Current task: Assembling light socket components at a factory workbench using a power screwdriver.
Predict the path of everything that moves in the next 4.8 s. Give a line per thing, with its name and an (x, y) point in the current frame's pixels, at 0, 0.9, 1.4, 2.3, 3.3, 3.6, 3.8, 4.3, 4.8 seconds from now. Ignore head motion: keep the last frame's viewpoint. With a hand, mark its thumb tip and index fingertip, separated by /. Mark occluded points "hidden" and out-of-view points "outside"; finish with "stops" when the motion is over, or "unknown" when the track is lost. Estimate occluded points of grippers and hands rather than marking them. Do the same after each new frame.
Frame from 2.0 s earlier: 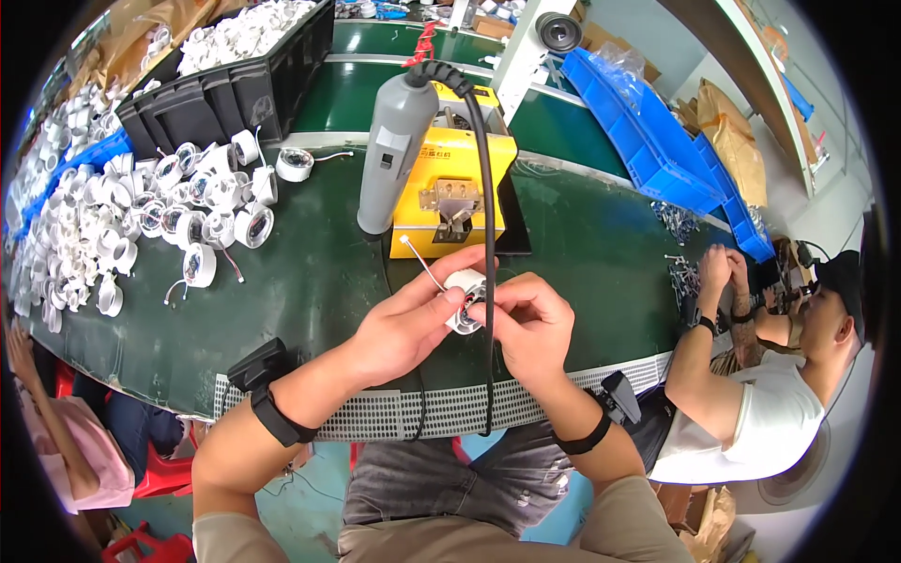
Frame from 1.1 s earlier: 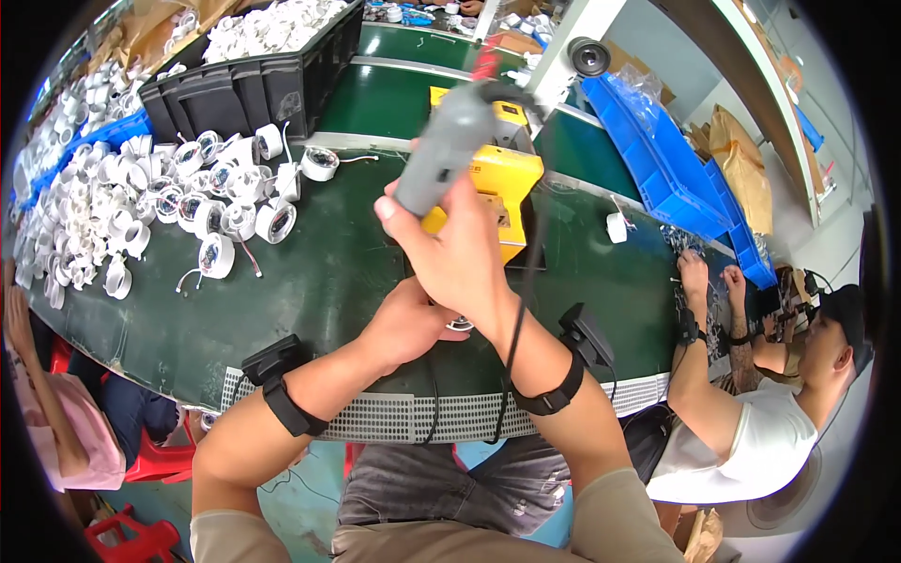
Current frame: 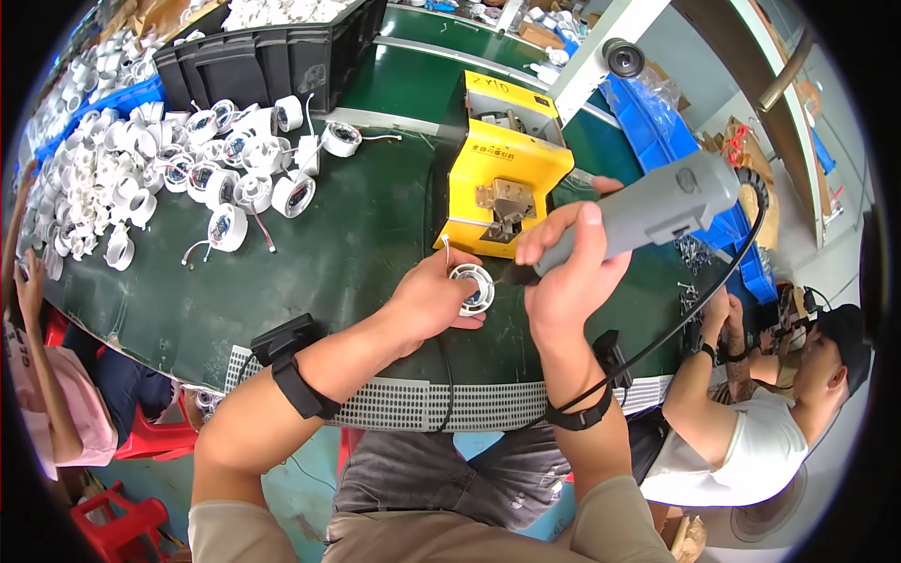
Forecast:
gray power screwdriver: (636, 214) (601, 233) (469, 139) stops
white light socket with wire: (472, 289) (459, 291) hidden hidden (329, 169) stops
white light socket with wire: hidden hidden (628, 229) hidden (484, 287) (485, 298) (480, 296) (484, 301) (494, 304)
left hand: (476, 281)/(478, 272) (463, 284)/(470, 279) (390, 215)/(381, 214) (559, 260)/(562, 287) (473, 247)/(503, 274) (477, 246)/(504, 280) (471, 244)/(495, 280) (480, 246)/(503, 276) (501, 271)/(509, 280)
right hand: (588, 203)/(591, 179) (547, 249)/(538, 207) (620, 243)/(633, 240) (555, 298)/(564, 267) (531, 309)/(529, 316) (520, 295)/(507, 295) (517, 321)/(509, 321) (499, 333)/(495, 337) (508, 311)/(504, 316)

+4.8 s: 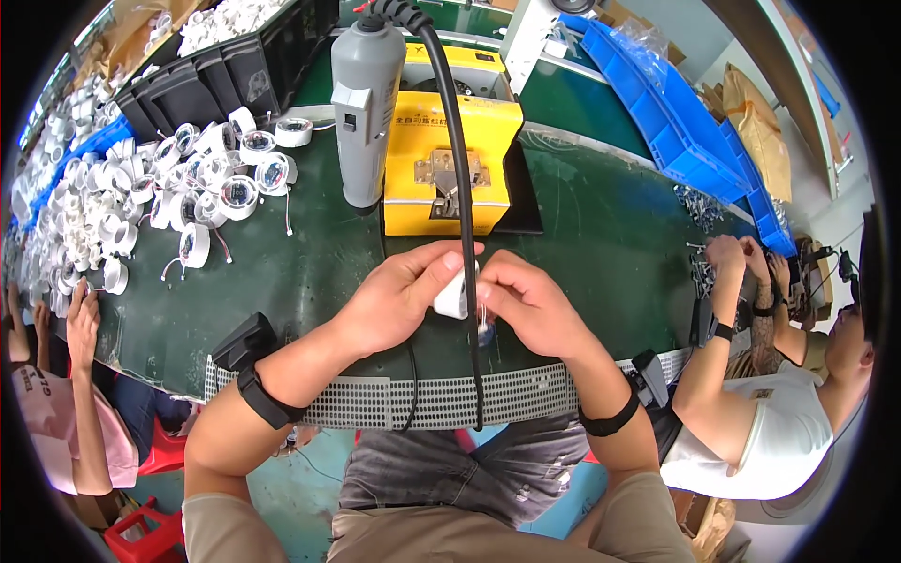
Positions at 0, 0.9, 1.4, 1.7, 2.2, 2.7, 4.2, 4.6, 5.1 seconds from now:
gray power screwdriver: (365, 113) (365, 113) (365, 113) (365, 113) (365, 113) (474, 85) (565, 172) (532, 168) (547, 138)
white light socket with wire: (455, 289) (476, 282) (468, 279) (451, 279) (421, 293) (439, 291) (447, 268) (440, 270) hidden
left hand: (455, 252)/(476, 259) (465, 270)/(482, 238) (459, 275)/(478, 230) (448, 280)/(449, 234) (437, 271)/(446, 251) (451, 277)/(458, 255) (442, 262)/(453, 251) (437, 259)/(447, 253) (328, 225)/(321, 177)
right hand: (475, 294)/(473, 300) (493, 283)/(494, 265) (482, 279)/(504, 260) (461, 274)/(468, 253) (355, 184)/(423, 102) (419, 136)/(424, 106) (495, 184)/(516, 144) (462, 204)/(476, 156) (481, 176)/(507, 141)

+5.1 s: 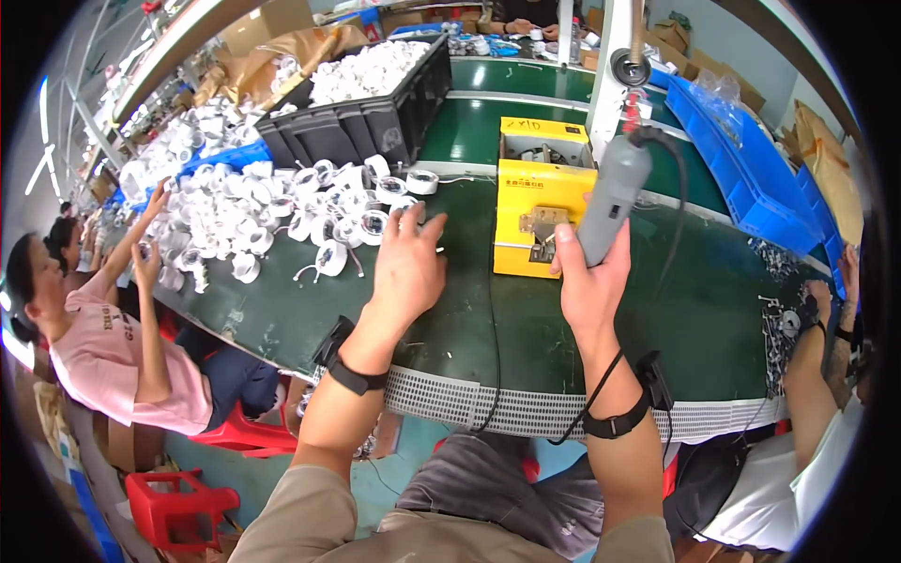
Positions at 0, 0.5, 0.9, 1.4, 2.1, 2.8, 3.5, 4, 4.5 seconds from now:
gray power screwdriver: (612, 197) (554, 190) (560, 191) (517, 200) (506, 229) (502, 234) (479, 232) stops
left hand: (447, 259)/(444, 221) (454, 213)/(437, 174) (413, 211)/(404, 196) (385, 193)/(387, 181) (492, 305)/(500, 264) (483, 302)/(492, 269) stops
right hand: (566, 227)/(587, 200) (528, 231)/(559, 200) (530, 230)/(559, 200) (504, 245)/(535, 208) (491, 259)/(508, 235) (486, 262)/(508, 231) (483, 264)/(513, 225) stops

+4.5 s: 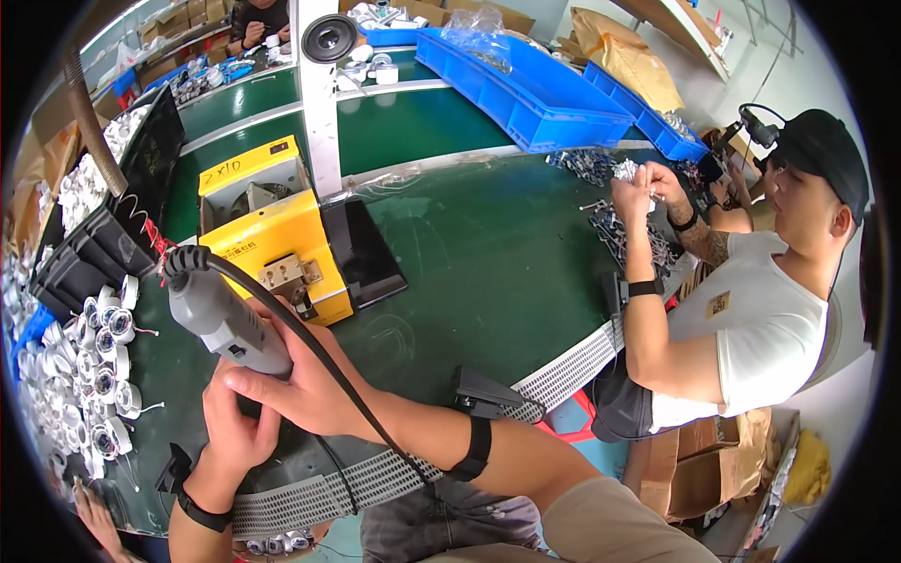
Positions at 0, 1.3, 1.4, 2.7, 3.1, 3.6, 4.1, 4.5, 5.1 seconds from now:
gray power screwdriver: (228, 322) (217, 317) (219, 314) (220, 312) (225, 313) (203, 308) stops
white light socket with wire: hidden hidden hidden (653, 218) (653, 218) (586, 222) (514, 229) (459, 235) (290, 439)
left hand: (271, 392)/(255, 359) (251, 385)/(230, 348) (250, 383)/(227, 343) (255, 386)/(243, 357) (266, 388)/(251, 354) (264, 382)/(241, 337) (259, 387)/(230, 341) (281, 427)/(280, 403) (264, 437)/(271, 376)
right hand: (234, 379)/(242, 304) (226, 372)/(234, 313) (225, 372)/(234, 314) (227, 370)/(238, 311) (231, 372)/(241, 298) (589, 190)/(608, 194) (614, 198)/(628, 193) (464, 268)/(461, 230) (338, 366)/(355, 347)

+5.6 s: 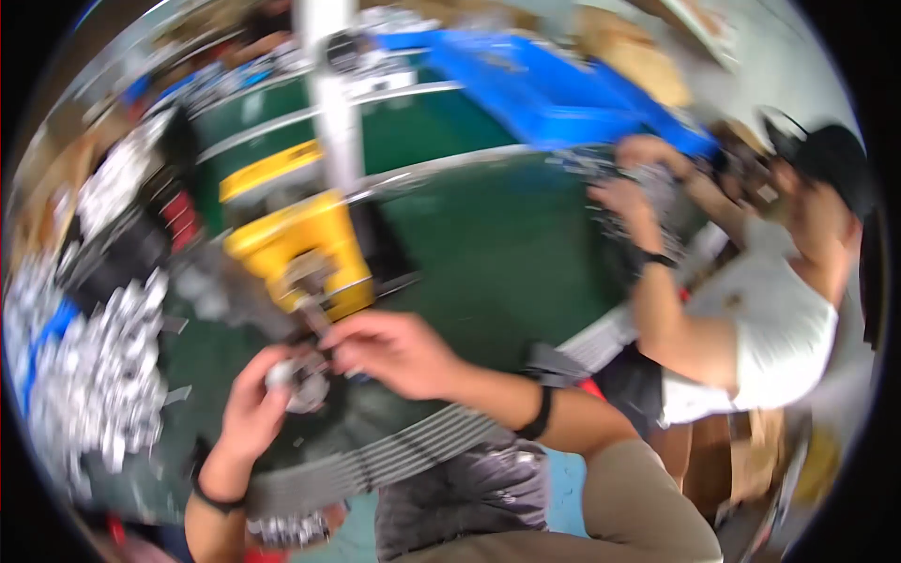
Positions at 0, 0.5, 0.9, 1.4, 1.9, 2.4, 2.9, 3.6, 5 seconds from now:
gray power screwdriver: (232, 293) (232, 293) (232, 293) (232, 293) (232, 293) (240, 295) (308, 190) (297, 189) (250, 335)
white light socket with wire: (300, 380) (318, 379) (328, 379) (319, 379) (332, 385) (321, 377) (329, 364) stops
left hand: (286, 388)/(304, 358) (291, 354)/(327, 338) (319, 369)/(339, 339) (309, 384)/(308, 326) (328, 395)/(321, 323) (334, 368)/(333, 339) (330, 359)/(338, 333) stops
right hand: (344, 351)/(333, 352) (360, 369)/(372, 367) (354, 360)/(362, 361) (358, 384)/(342, 371) (339, 386)/(343, 337) (277, 336)/(295, 259) (316, 185)/(330, 160) (307, 192)/(320, 177) (306, 304)/(310, 263)

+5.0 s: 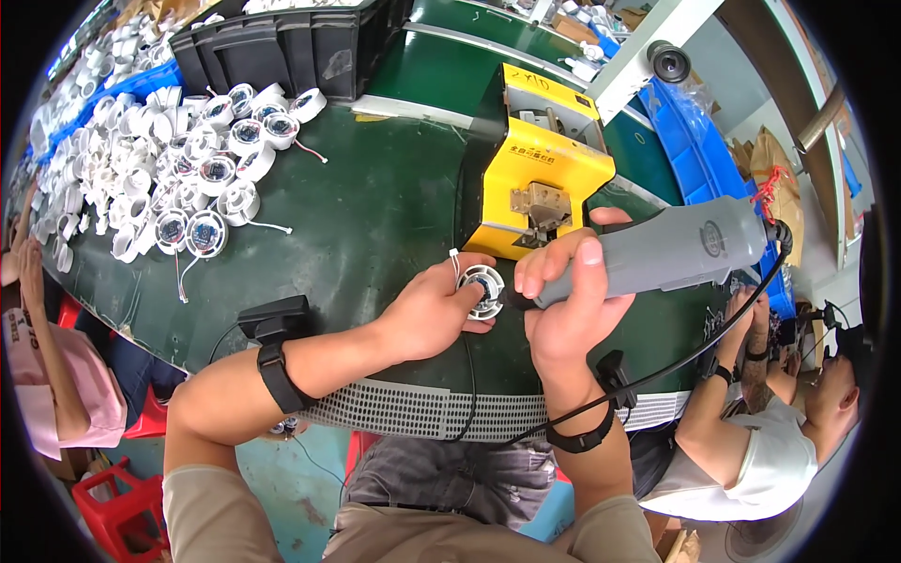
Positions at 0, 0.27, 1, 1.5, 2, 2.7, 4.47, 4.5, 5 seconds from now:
gray power screwdriver: (650, 253) (647, 248) (661, 241) (536, 180) (529, 173) (551, 183) (560, 177) stops
white light socket with wire: (480, 291) (469, 284) (437, 261) hidden hidden hidden hidden hidden hidden
right hand: (592, 240)/(591, 204) (599, 235)/(596, 202) (580, 241)/(584, 203) (483, 216)/(508, 178) (475, 216)/(499, 170) (488, 227)/(547, 168) (547, 329)/(554, 333) (538, 341)/(553, 344) (518, 331)/(532, 307)

